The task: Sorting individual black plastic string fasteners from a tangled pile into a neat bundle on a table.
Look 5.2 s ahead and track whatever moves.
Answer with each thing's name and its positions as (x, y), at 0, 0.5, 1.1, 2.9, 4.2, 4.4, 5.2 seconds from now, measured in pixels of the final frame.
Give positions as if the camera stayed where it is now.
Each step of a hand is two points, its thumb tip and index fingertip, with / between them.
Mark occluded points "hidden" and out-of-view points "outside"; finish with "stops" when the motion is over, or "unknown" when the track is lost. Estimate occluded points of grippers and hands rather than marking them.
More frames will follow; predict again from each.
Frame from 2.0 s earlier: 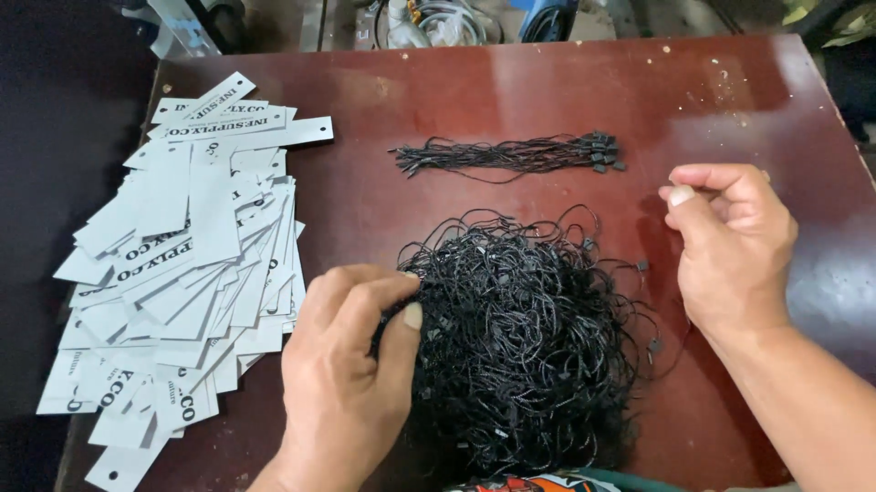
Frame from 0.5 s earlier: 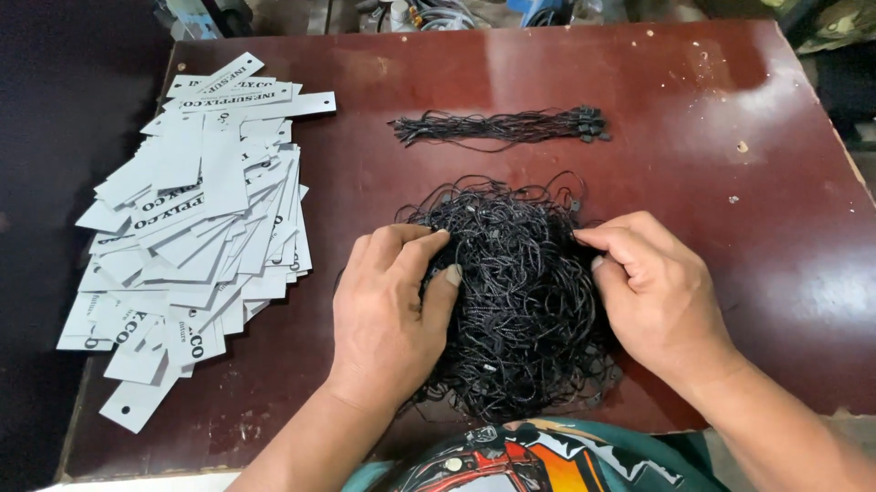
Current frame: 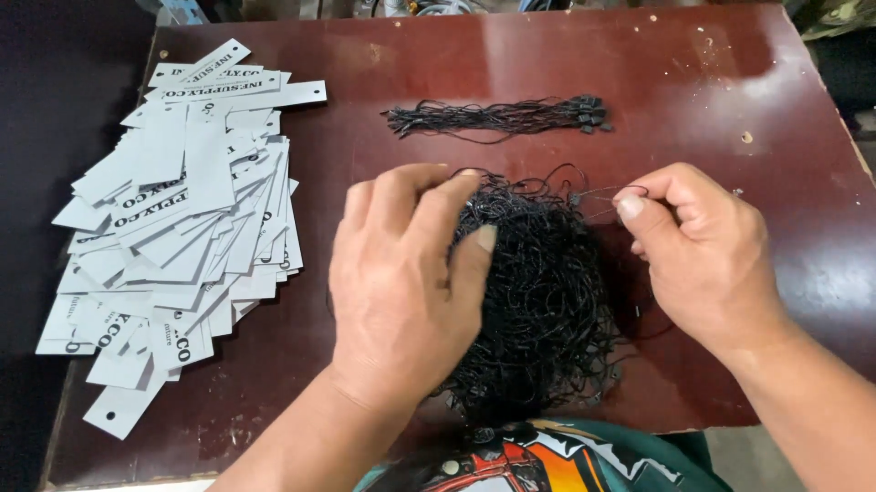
black string fastener: (602, 195) (574, 232) (577, 232) (734, 92) (506, 113) (506, 112) hidden
left hand: (484, 226)/(472, 177) (553, 258)/(568, 230) (573, 260)/(560, 218) (604, 259)/(570, 91) (407, 114)/(415, 116) (407, 111)/(413, 114) (387, 145)/(373, 89)
right hand: (631, 201)/(628, 214) (576, 229)/(585, 220) (583, 235)/(582, 214) (718, 102)/(682, 79) (606, 103)/(599, 96) (602, 102)/(598, 96) (658, 136)/(650, 117)

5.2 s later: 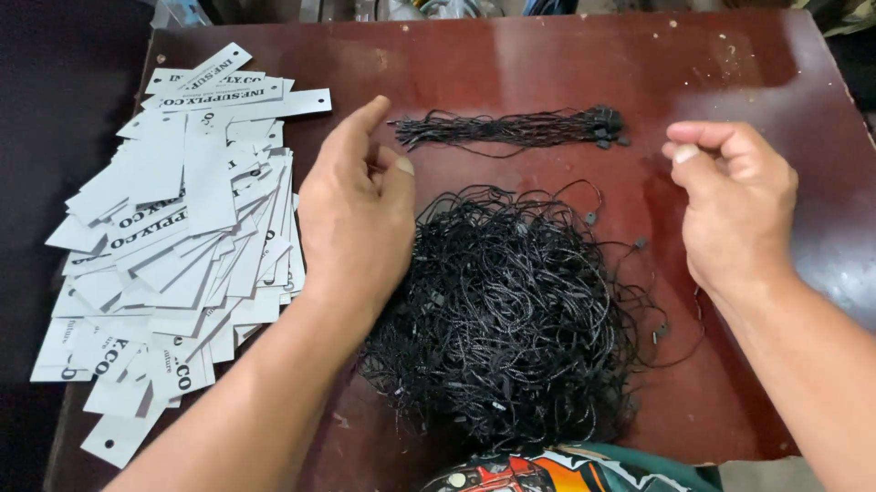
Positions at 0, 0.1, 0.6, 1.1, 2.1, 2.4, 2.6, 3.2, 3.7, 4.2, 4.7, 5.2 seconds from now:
black string fastener: hidden hidden hidden hidden (631, 226) (622, 251) (616, 224) (555, 147) (520, 132) (516, 128) (512, 128) hidden
left hand: (397, 166)/(383, 107) (431, 194)/(426, 140) (491, 256)/(486, 240) (491, 257)/(487, 239) (499, 253)/(489, 236) (589, 280)/(571, 189) (649, 261)/(640, 219) (439, 168)/(452, 181) (414, 138)/(421, 144) (412, 131)/(415, 143) (402, 131)/(413, 138) (408, 141)/(402, 113)
right hand: (679, 154)/(672, 135) (676, 170)/(670, 153) (608, 291)/(601, 283) (689, 231)/(700, 214) (676, 207)/(666, 214) (649, 225)/(647, 229) (666, 167)/(679, 156) (674, 126)/(679, 118) (627, 128)/(632, 128) (621, 121)/(621, 119) (615, 121)/(611, 116) (673, 140)/(671, 130)

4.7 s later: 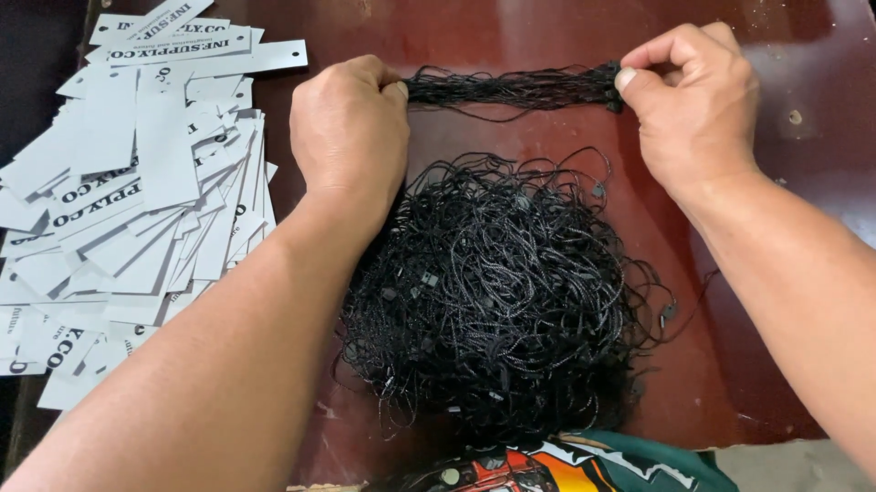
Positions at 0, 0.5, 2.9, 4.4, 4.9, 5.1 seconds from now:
black string fastener: hidden hidden (616, 107) (517, 82) hidden hidden
left hand: (389, 87)/(402, 95) (395, 96)/(388, 62) (427, 152)/(420, 187) (388, 82)/(385, 92) (475, 178)/(473, 178) (521, 250)/(516, 241)
right hand: (629, 76)/(626, 70) (696, 98)/(694, 86) (811, 39)/(797, 26) (647, 65)/(635, 57) (684, 247)/(667, 240) (671, 291)/(653, 276)

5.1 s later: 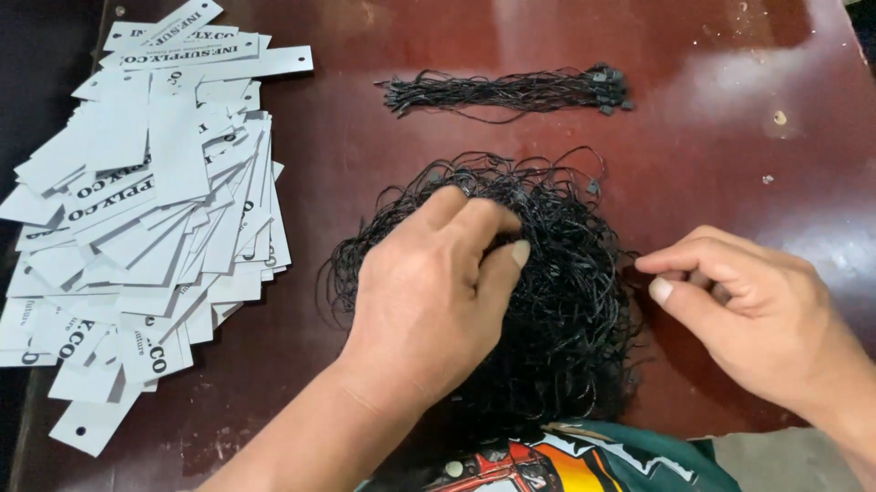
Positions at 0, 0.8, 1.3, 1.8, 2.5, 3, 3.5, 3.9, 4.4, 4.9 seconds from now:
black string fastener: hidden hidden hidden hidden (613, 270) (607, 254) (695, 230) (651, 187) (572, 225) (597, 223)
left hand: (513, 239)/(508, 232) (502, 232)/(491, 248) (549, 298)/(525, 252) (547, 288)/(519, 249) (543, 278)/(514, 241) (577, 324)/(560, 217) (610, 317)/(557, 160) (616, 208)/(586, 247) (577, 266)/(576, 293) (627, 272)/(604, 256)
right hand: (661, 283)/(643, 269) (623, 272)/(609, 259) (630, 290)/(619, 282) (588, 310)/(579, 293) (630, 276)/(609, 261) (632, 247)/(646, 249) (767, 197)/(765, 181) (690, 109)/(708, 110) (554, 175)/(572, 175) (580, 189)/(603, 176)

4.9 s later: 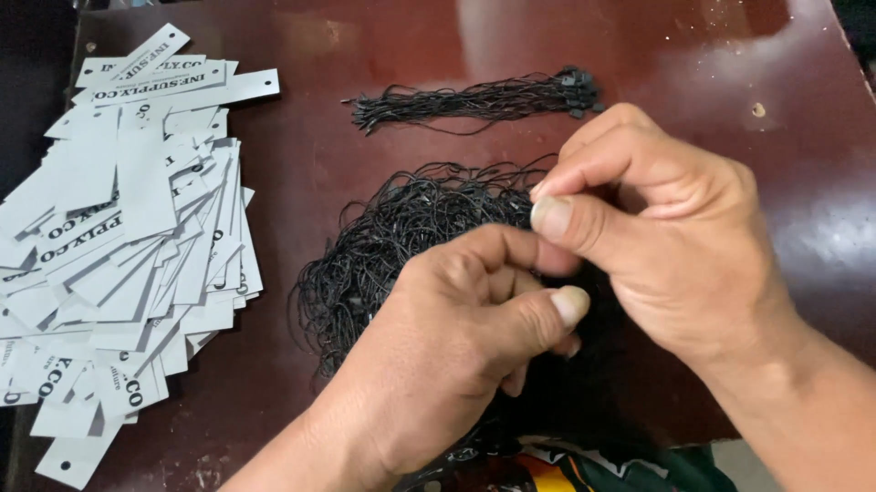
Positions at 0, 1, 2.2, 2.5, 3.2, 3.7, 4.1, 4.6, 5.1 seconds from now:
black string fastener: (550, 246) (650, 176) (494, 174) (484, 139) (481, 97) (481, 95) (482, 94) (482, 94) hidden
left hand: (578, 297)/(561, 277) (585, 325)/(589, 351) (377, 201)/(371, 229) (370, 146)/(352, 184) (356, 101)/(362, 110) (371, 104)/(374, 111) (367, 98)/(371, 109) (354, 100)/(369, 107) (472, 256)/(465, 238)
right hand: (533, 211)/(553, 199) (829, 3)/outside (603, 127)/(596, 123) (593, 111)/(603, 103) (603, 72)/(598, 65) (595, 75)/(585, 64) (596, 71)/(583, 65) (607, 72)/(585, 62) (603, 223)/(585, 212)

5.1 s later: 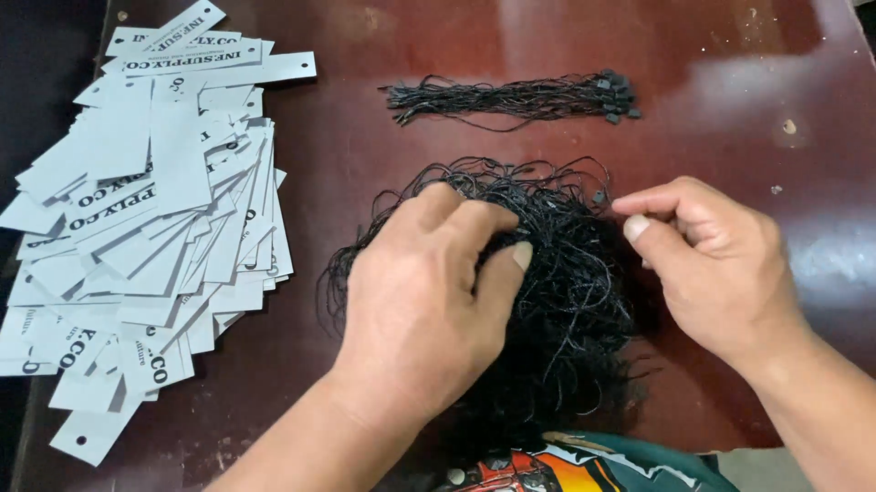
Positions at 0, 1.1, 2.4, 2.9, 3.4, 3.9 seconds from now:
black string fastener: hidden hidden hidden (629, 212) (649, 248) (632, 221)
left hand: (520, 247)/(508, 229) (508, 250)/(498, 236) (508, 253)/(496, 232) (535, 271)/(498, 233) (652, 285)/(622, 172) (578, 231)/(590, 223)
right hand: (637, 224)/(618, 213) (617, 236)/(625, 238) (620, 237)/(603, 213) (650, 212)/(621, 202) (643, 238)/(665, 223) (681, 225)/(670, 200)

